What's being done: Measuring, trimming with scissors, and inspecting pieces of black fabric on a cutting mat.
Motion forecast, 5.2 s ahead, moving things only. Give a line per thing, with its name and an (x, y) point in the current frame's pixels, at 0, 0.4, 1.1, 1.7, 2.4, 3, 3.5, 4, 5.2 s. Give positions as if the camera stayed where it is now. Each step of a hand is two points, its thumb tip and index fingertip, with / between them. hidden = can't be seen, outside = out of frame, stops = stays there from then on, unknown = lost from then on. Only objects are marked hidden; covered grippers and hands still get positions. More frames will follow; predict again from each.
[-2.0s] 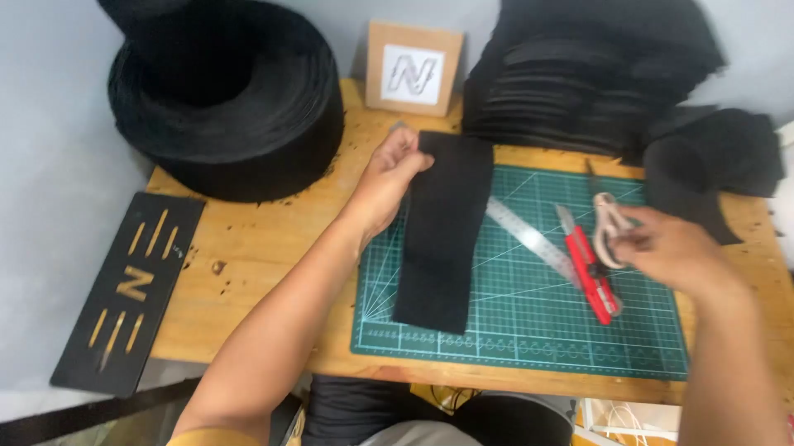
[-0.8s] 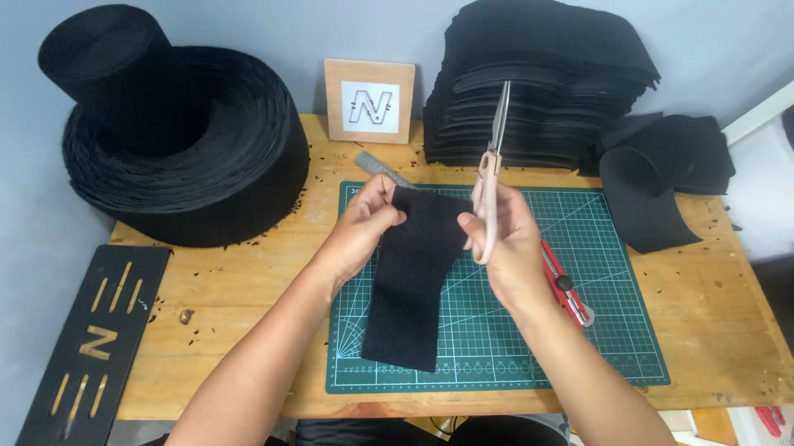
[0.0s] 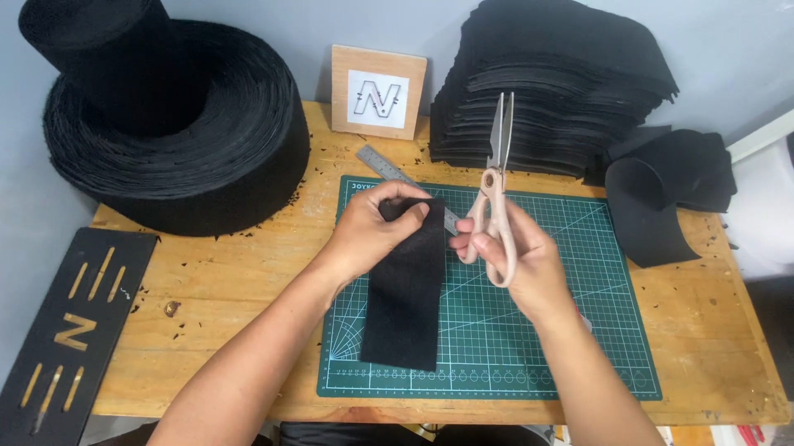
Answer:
black fabric strip: (406, 285) (404, 284) (406, 286) (405, 288) (410, 286) (407, 292) (407, 293) (406, 294) (417, 305)
scissors with beige handles: (494, 186) (480, 231) (476, 242) (467, 247) (467, 248) (463, 249) (461, 248) (459, 247) (497, 211)
left hand: (428, 209)/(432, 194) (437, 217)/(437, 203) (448, 218)/(446, 207) (449, 221)/(447, 212) (452, 223)/(450, 215) (448, 226)/(450, 219) (447, 226)/(449, 219) (447, 228)/(450, 220) (450, 240)/(458, 222)
right hand: (468, 240)/(479, 193) (489, 279)/(471, 240) (485, 285)/(469, 252) (478, 292)/(463, 256) (466, 284)/(463, 239) (471, 290)/(461, 253) (468, 286)/(459, 250) (462, 283)/(455, 247) (471, 257)/(481, 219)

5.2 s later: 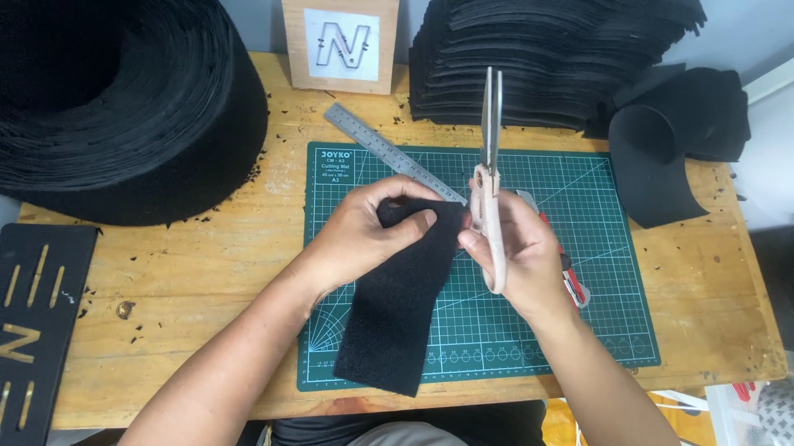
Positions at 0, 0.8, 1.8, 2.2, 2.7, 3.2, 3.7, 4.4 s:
black fabric strip: (398, 295) (388, 264) (385, 281) (375, 285) (361, 283) stops
scissors with beige handles: (488, 181) (477, 185) (476, 189) (468, 195) (456, 218) (452, 223) stops
left hand: (433, 218)/(442, 197) (406, 179)/(414, 166) (439, 216)/(448, 203) (430, 204)/(440, 191) (420, 197)/(430, 186) (421, 198)/(428, 188) stops
right hand: (459, 236)/(469, 191) (454, 238)/(472, 198) (448, 239)/(465, 201) (453, 247)/(454, 210) (462, 271)/(446, 231) (457, 273)/(446, 234) stops

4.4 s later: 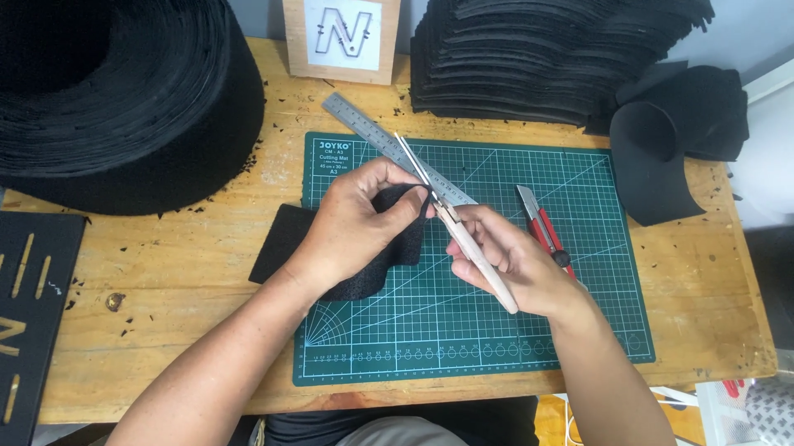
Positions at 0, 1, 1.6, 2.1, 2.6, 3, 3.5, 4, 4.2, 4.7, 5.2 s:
black fabric strip: (363, 279) (364, 278) (366, 278) (368, 277) (368, 278) (367, 277) (367, 276) (384, 270) (389, 269) (396, 277) (423, 233)
scissors with beige handles: (450, 221) (448, 221) (448, 222) (447, 221) (448, 222) (445, 219) (447, 210) (490, 179) (491, 179) (495, 181) (572, 146)
left hand: (424, 193)/(430, 186) (422, 193)/(426, 185) (423, 193)/(429, 186) (423, 193)/(426, 188) (426, 195)/(429, 191) (422, 193)/(425, 189) (425, 191)/(428, 185) (439, 196)/(445, 186) (441, 199)/(447, 188) (455, 218)/(460, 199) (386, 240)/(384, 213)
right hand: (456, 267)/(444, 227) (450, 264)/(441, 226) (452, 264)/(441, 228) (450, 261)/(439, 225) (448, 263)/(439, 227) (447, 264)/(441, 228) (447, 257)/(443, 226) (460, 233)/(464, 196) (459, 235)/(469, 196) (461, 232)/(477, 191) (514, 194)/(549, 160)

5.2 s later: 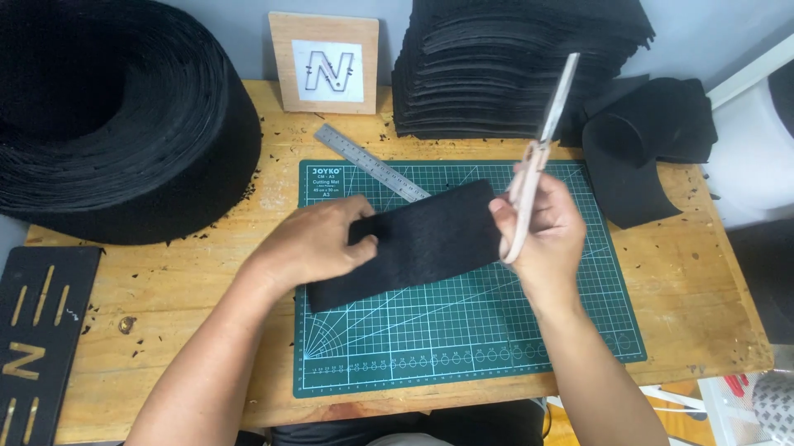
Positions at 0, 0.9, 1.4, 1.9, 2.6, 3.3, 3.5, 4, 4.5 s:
black fabric strip: (407, 245) (346, 234) (384, 288) (383, 290) (381, 281) (362, 293) (360, 293) stops
scissors with beige handles: (535, 159) (537, 162) (451, 205) (456, 201) (444, 204) (434, 228) stops
left hand: (373, 253)/(372, 230) (326, 143)/(324, 127) (417, 225)/(426, 203) (413, 214)/(417, 201) (407, 207)/(407, 197) (394, 201)/(398, 193) stops
right hand: (488, 205)/(517, 172) (499, 205)/(509, 166) (429, 250)/(440, 216) (433, 245)/(453, 209) (428, 253)/(432, 220) (438, 274)/(430, 238) stops

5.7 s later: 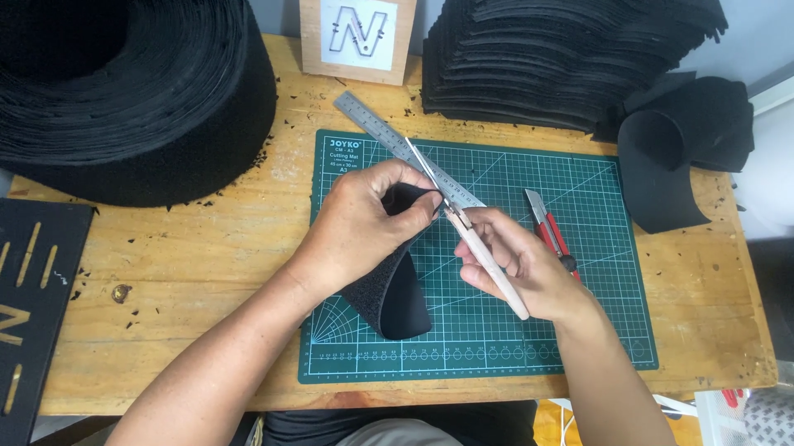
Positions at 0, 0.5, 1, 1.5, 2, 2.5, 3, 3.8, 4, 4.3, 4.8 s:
black fabric strip: (385, 287) (385, 287) (385, 286) (386, 285) (389, 286) (391, 281) (420, 287) (410, 256) (412, 257) (404, 270) (389, 279)
scissors with beige handles: (463, 225) (461, 225) (458, 224) (455, 224) (454, 219) (479, 194) (535, 177) (484, 192) (467, 201) (455, 209) (471, 209)
left hand: (436, 197)/(437, 192) (434, 197)/(435, 190) (431, 195)/(434, 191) (430, 194)/(433, 189) (431, 195)/(437, 190) (429, 194)/(437, 180) (453, 224)/(457, 181) (415, 192)/(424, 182) (426, 189)/(435, 182) (429, 182)/(435, 179) (430, 181)/(435, 178)
right hand: (463, 275)/(454, 228) (462, 275)/(453, 230) (458, 273)/(450, 229) (456, 271)/(450, 230) (451, 271)/(448, 240) (468, 243)/(466, 213) (487, 224)/(514, 192) (453, 243)/(468, 203) (446, 253)/(460, 214) (440, 258)/(451, 218) (464, 256)/(460, 216)

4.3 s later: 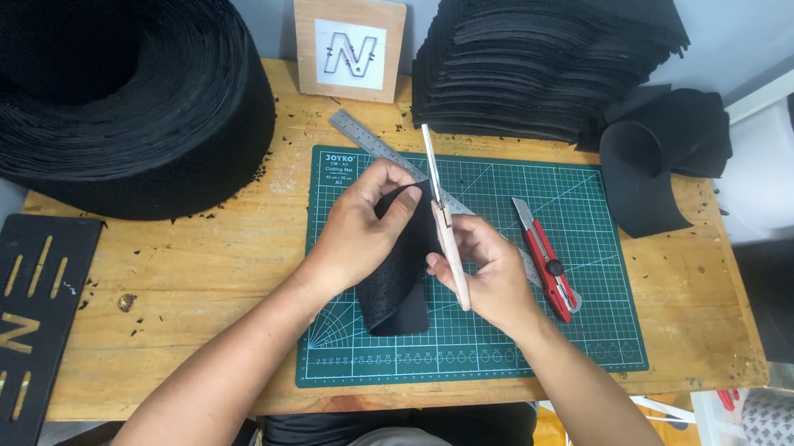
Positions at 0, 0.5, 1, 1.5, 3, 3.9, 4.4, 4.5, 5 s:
black fabric strip: (395, 275) (380, 282) (370, 292) (369, 293) (368, 293) (368, 293) (367, 291) (368, 291) (393, 264)
scissors with beige handles: (443, 217) (457, 215) (450, 227) (448, 228) (447, 229) (444, 228) (441, 222) (461, 203) (501, 198)
left hand: (415, 191)/(421, 188) (416, 189)/(422, 187) (422, 201)/(430, 197) (424, 203)/(430, 198) (425, 204)/(430, 199) (424, 203)/(429, 200) (422, 199)/(427, 196) (421, 199)/(429, 194) (423, 180)/(428, 165)
right hand: (430, 264)/(440, 225) (452, 260)/(448, 222) (451, 271)/(442, 234) (451, 272)/(440, 236) (449, 273)/(441, 235) (443, 270)/(437, 235) (440, 266)/(436, 237) (451, 249)/(449, 222) (506, 234)/(523, 199)

